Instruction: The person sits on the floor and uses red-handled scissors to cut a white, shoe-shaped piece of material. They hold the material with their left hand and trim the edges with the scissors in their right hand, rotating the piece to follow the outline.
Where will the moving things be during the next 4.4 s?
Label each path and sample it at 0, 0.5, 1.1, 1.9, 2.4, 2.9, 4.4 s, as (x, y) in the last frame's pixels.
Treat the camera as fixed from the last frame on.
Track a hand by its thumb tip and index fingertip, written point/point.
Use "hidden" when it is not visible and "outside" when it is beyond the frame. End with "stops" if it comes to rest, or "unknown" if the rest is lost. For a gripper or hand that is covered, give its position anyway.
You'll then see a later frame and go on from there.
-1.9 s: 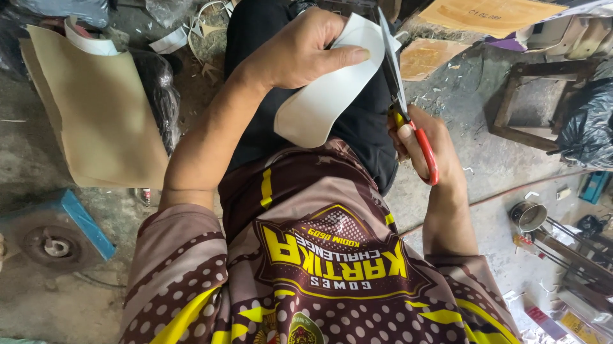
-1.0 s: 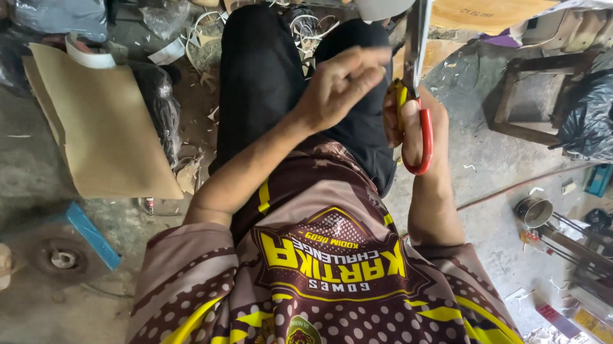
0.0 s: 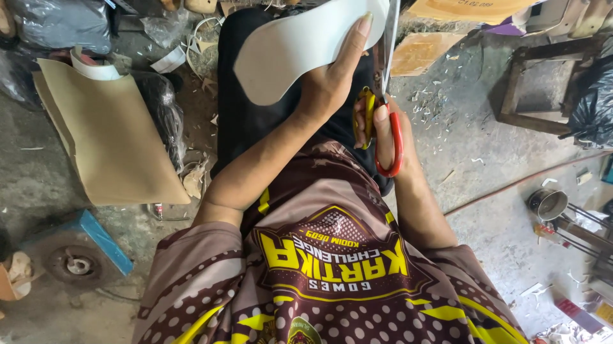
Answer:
red-handled scissors: (382, 97) (384, 101) (384, 109) (387, 113) stops
white shoe-shaped piece: (306, 40) (289, 38) (276, 30) (286, 25) (293, 29) (316, 34) (325, 45)
left hand: (369, 33)/(367, 18) (363, 37)/(364, 25) (354, 45)/(354, 46) (340, 54)/(334, 74) (339, 67)/(333, 78) (296, 11)/(293, 14) (316, 27)/(315, 14)
right hand: (380, 108)/(356, 110) (380, 110)/(362, 119) (380, 120)/(367, 127) (384, 127)/(376, 134) (383, 131)/(377, 142) (381, 132)/(377, 141) (377, 131)/(376, 138)

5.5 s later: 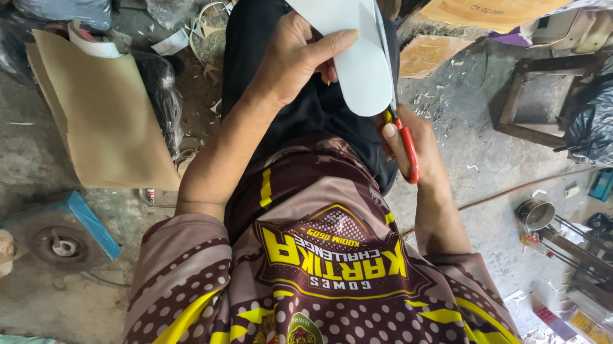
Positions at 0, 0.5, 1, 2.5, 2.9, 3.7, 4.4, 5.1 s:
white shoe-shaped piece: (356, 46) (353, 46) (355, 43) (358, 56) (355, 65) (355, 73) (351, 66) (349, 68)
left hand: (354, 37)/(346, 50) (352, 34)/(343, 49) (356, 44)/(352, 54) (347, 44)/(343, 56) (349, 51)/(346, 57) (350, 61)/(350, 65) (343, 30)/(341, 22) (346, 35)/(348, 25)
right hand: (383, 126)/(382, 133) (387, 126)/(383, 135) (384, 124)/(389, 137) (389, 125)/(393, 137) (393, 126)/(394, 138) (389, 121)/(394, 138) (383, 126)/(378, 140) (385, 121)/(377, 132)

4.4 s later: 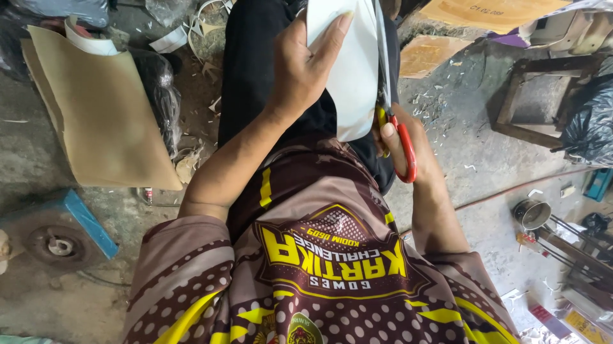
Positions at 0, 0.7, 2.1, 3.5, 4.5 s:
red-handled scissors: (389, 109) (392, 108) (398, 107) stops
white shoe-shaped piece: (352, 65) (351, 67) (350, 83) (326, 104) (330, 98)
left hand: (345, 29)/(343, 21) (348, 34)/(350, 24) (360, 50)/(360, 55) (357, 77)/(337, 82) (356, 49)/(350, 62)
right hand: (385, 126)/(379, 139) (386, 121)/(378, 132) (392, 120)/(386, 132) (397, 126)/(390, 132) (395, 128)/(385, 137)

